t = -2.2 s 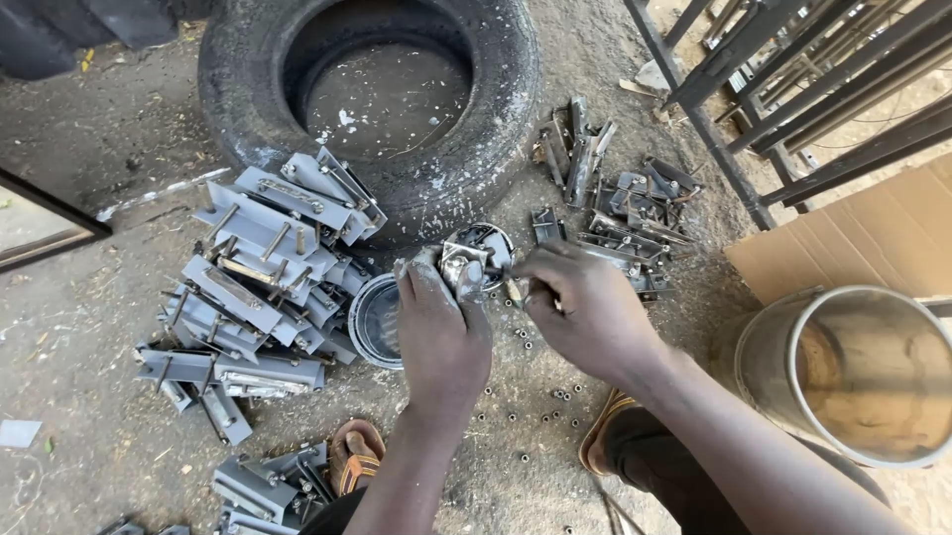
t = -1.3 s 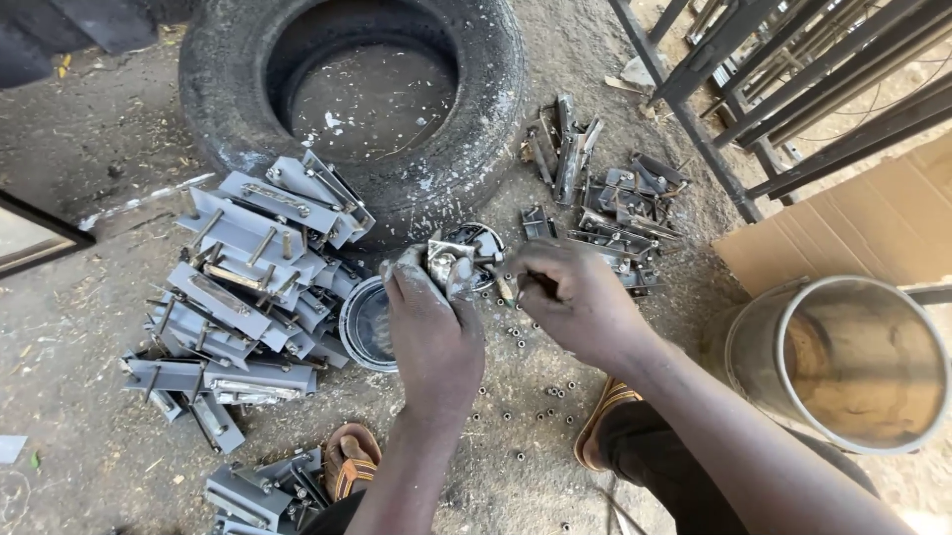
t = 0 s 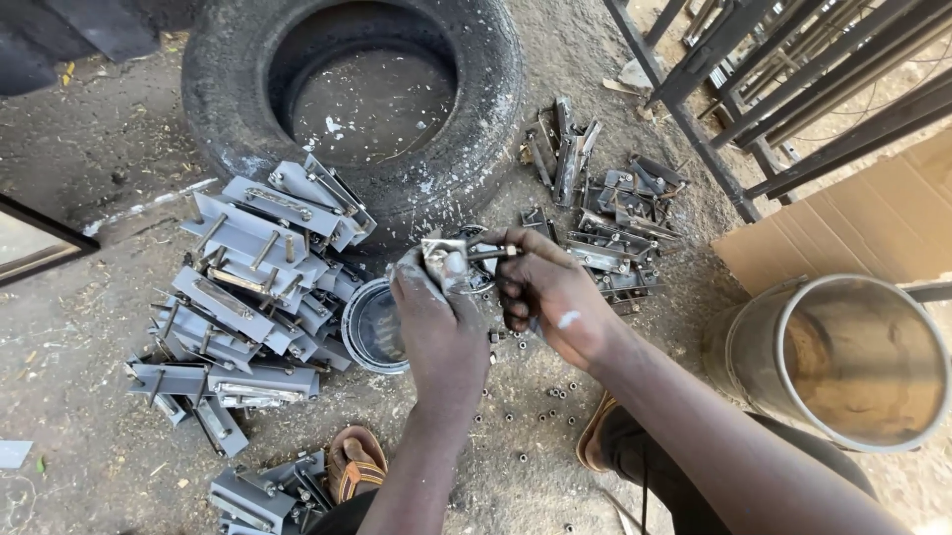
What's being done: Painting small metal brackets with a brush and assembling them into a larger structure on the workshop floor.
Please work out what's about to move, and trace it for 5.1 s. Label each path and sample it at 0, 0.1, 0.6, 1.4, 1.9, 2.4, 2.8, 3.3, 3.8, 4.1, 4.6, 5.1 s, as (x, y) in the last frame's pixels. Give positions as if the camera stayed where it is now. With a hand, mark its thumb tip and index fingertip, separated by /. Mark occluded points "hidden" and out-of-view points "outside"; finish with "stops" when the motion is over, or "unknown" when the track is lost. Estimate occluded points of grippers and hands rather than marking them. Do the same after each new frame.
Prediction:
metal angle bracket: (445, 262) (444, 262) (450, 263) (454, 263) (390, 261) (400, 257) (390, 254) (379, 253) (379, 252) (376, 252) (381, 244) (378, 235)
left hand: (455, 280)/(424, 261) (451, 280)/(423, 263) (457, 279)/(426, 264) (464, 272)/(433, 260) (396, 274)/(358, 262) (400, 269)/(363, 255) (401, 267)/(365, 251) (395, 263)/(359, 246) (399, 258)/(363, 240) (393, 251)/(357, 232) (384, 243)/(347, 225) (384, 253)/(346, 243)
right hand: (506, 264)/(491, 241) (506, 253)/(481, 240) (515, 252)/(491, 241) (511, 239)/(487, 237) (487, 332)/(455, 328) (489, 329)/(463, 330) (490, 329)/(476, 332) (476, 332)/(466, 329) (465, 327)/(461, 287) (454, 310)/(436, 293) (469, 292)/(447, 299) (463, 282)/(440, 290)

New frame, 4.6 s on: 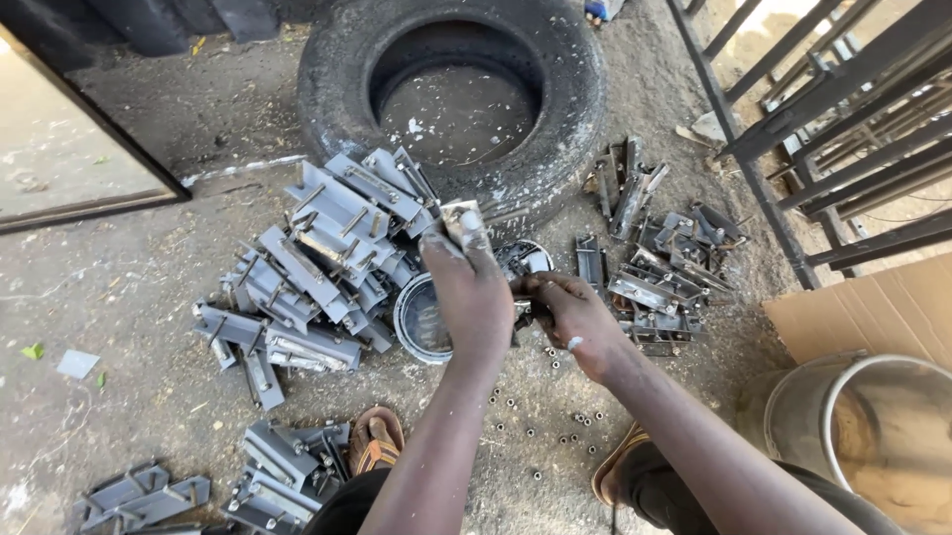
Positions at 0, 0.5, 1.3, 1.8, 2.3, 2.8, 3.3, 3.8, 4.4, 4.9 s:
metal angle bracket: (467, 232) (462, 224) (462, 229) (461, 264) (457, 265) (468, 262) stops
left hand: (473, 230)/(438, 210) (466, 241)/(429, 227) (450, 223)/(455, 217) (424, 232)/(453, 243) (413, 240)/(408, 243) (424, 245)/(424, 248) (434, 237)/(449, 233) (434, 228)/(440, 233) (419, 240)/(439, 243) (427, 236)/(448, 241)
right hand: (539, 290)/(516, 293) (537, 279)/(512, 284) (536, 275)/(516, 279) (513, 293)/(511, 307) (529, 291)/(520, 256) (521, 263)/(513, 251) (533, 287)/(504, 263) (530, 277)/(503, 259) (542, 293)/(511, 268) (546, 291)/(515, 267)

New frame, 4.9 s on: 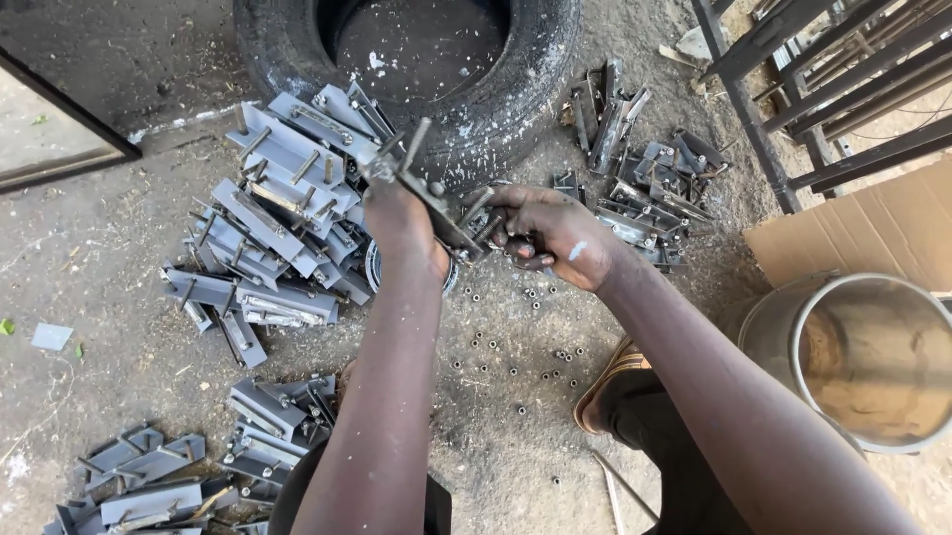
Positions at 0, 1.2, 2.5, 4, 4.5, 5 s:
metal angle bracket: (431, 208) (630, 136) (494, 187) (511, 179) (515, 180) (534, 167)
narrow metal bar with bolts: (443, 189) (611, 181) (500, 237) (554, 229) (559, 233) (517, 254)
left hand: (382, 177)/(407, 181) (429, 198)/(386, 177) (493, 220)/(503, 207) (497, 206)/(503, 194) (498, 197)/(490, 179) (506, 188)/(512, 207)
right hand: (509, 227)/(477, 204) (607, 126)/(635, 138) (492, 208)/(504, 221) (565, 149)/(548, 189) (571, 168)/(548, 200) (522, 194)/(504, 229)

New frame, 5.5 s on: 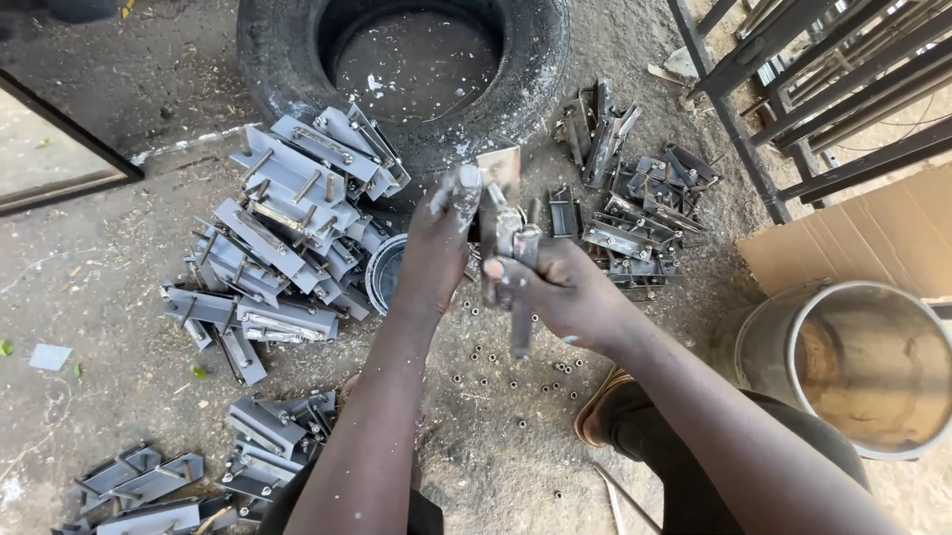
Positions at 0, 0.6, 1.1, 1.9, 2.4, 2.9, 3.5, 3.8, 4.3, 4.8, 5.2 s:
metal angle bracket: (498, 201) (505, 214) (565, 195) (506, 195) (437, 202) (441, 228) (447, 207) (463, 225) (433, 191) (311, 193) (257, 162)
narrow metal bar with bolts: (522, 290) (536, 281) (595, 223) (551, 283) (498, 238) (524, 312) (506, 347) stops
paintbrush: (524, 257) (524, 257) (524, 257) (524, 257) (524, 257) (524, 257) (504, 192) (514, 187) (532, 173) (364, 229) (280, 252)
left hand: (476, 185)/(487, 180) (481, 199)/(488, 190) (544, 272)/(531, 250) (514, 238)/(520, 221) (416, 208)/(424, 204) (414, 205)/(433, 206) (453, 218)/(445, 197) (442, 249)/(465, 268) (440, 216)/(443, 224) (333, 197)/(323, 222) (282, 187)/(287, 182)
right hand: (506, 269)/(494, 291) (524, 208)/(510, 244) (620, 159)/(592, 170) (551, 198)/(531, 238) (496, 268)/(509, 293) (515, 321)/(519, 322) (512, 258)/(531, 257) (526, 246)/(537, 254) (581, 182)/(584, 192) (470, 241)/(470, 236) (402, 267)/(404, 256)

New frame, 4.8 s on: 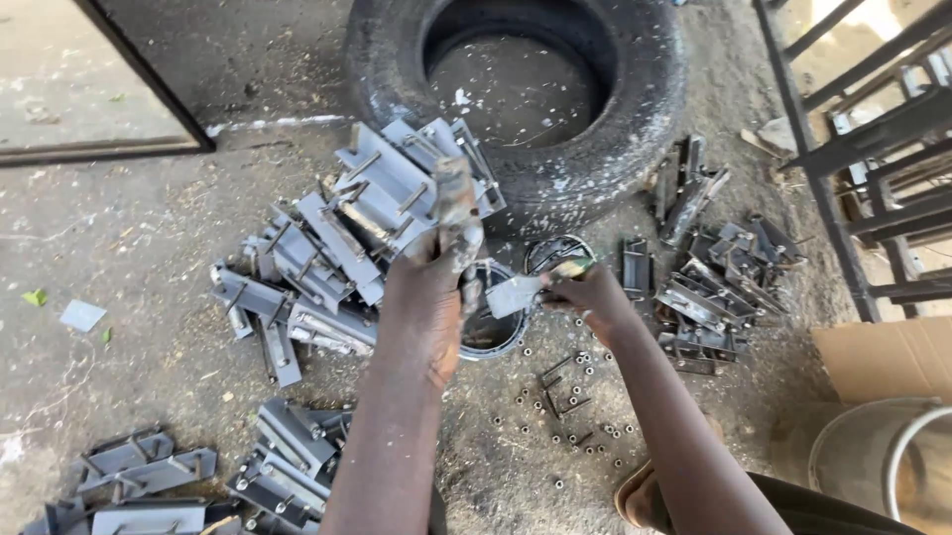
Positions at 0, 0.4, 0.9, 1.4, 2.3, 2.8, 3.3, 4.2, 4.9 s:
metal angle bracket: (458, 223) (398, 176) (378, 174) (432, 174) (497, 177) (616, 245) (648, 269) (640, 231) (632, 238)
paintbrush: (538, 284) (448, 292) (442, 282) (494, 293) (551, 295) (867, 235) (883, 228) (898, 269) (942, 198)
left hand: (480, 231)/(464, 257) (421, 208)/(423, 202) (398, 200)/(405, 193) (421, 207)/(438, 199) (467, 239)/(468, 223) (587, 288)/(574, 262) (611, 291)/(605, 272) (595, 269)/(594, 242) (557, 292)/(560, 259)
right hand: (555, 285)/(554, 280) (472, 297)/(475, 285) (476, 293)/(487, 295) (535, 274)/(533, 284) (588, 274)/(568, 268) (821, 224)/(793, 213) (795, 211)/(773, 209) (714, 271)/(705, 249) (841, 202)/(826, 185)

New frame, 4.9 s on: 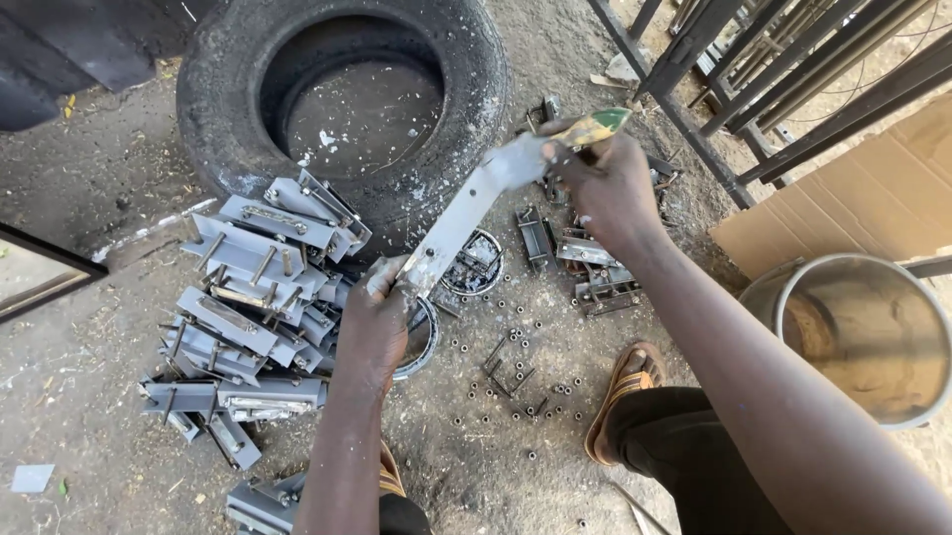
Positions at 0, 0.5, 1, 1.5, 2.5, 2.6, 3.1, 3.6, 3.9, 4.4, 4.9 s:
metal angle bracket: (451, 230) (445, 226) (436, 218) (442, 225) (455, 228) (455, 222) (442, 201) (460, 226) (455, 224) (468, 234) (468, 229)
paintbrush: (553, 146) (507, 222) (496, 229) (508, 223) (481, 242) (490, 219) (517, 198) (581, 142) (574, 147) (581, 134) (595, 142)
left hand: (399, 302)/(399, 271) (410, 286)/(407, 263) (399, 288)/(404, 278) (414, 278)/(414, 265) (424, 279)/(425, 264) (420, 271)/(424, 254) (402, 263)/(401, 275) (406, 271)/(424, 275) (408, 279)/(426, 280) (418, 279)/(437, 274) (416, 278)/(437, 267)
right hand: (550, 155)/(541, 142) (511, 239)/(486, 224) (501, 237)/(488, 221) (506, 230)/(496, 224) (492, 249)/(478, 240) (499, 239)/(479, 208) (525, 208)/(503, 201) (576, 160)/(574, 123) (565, 156)/(568, 135) (585, 129)/(576, 113) (589, 144)/(584, 123)

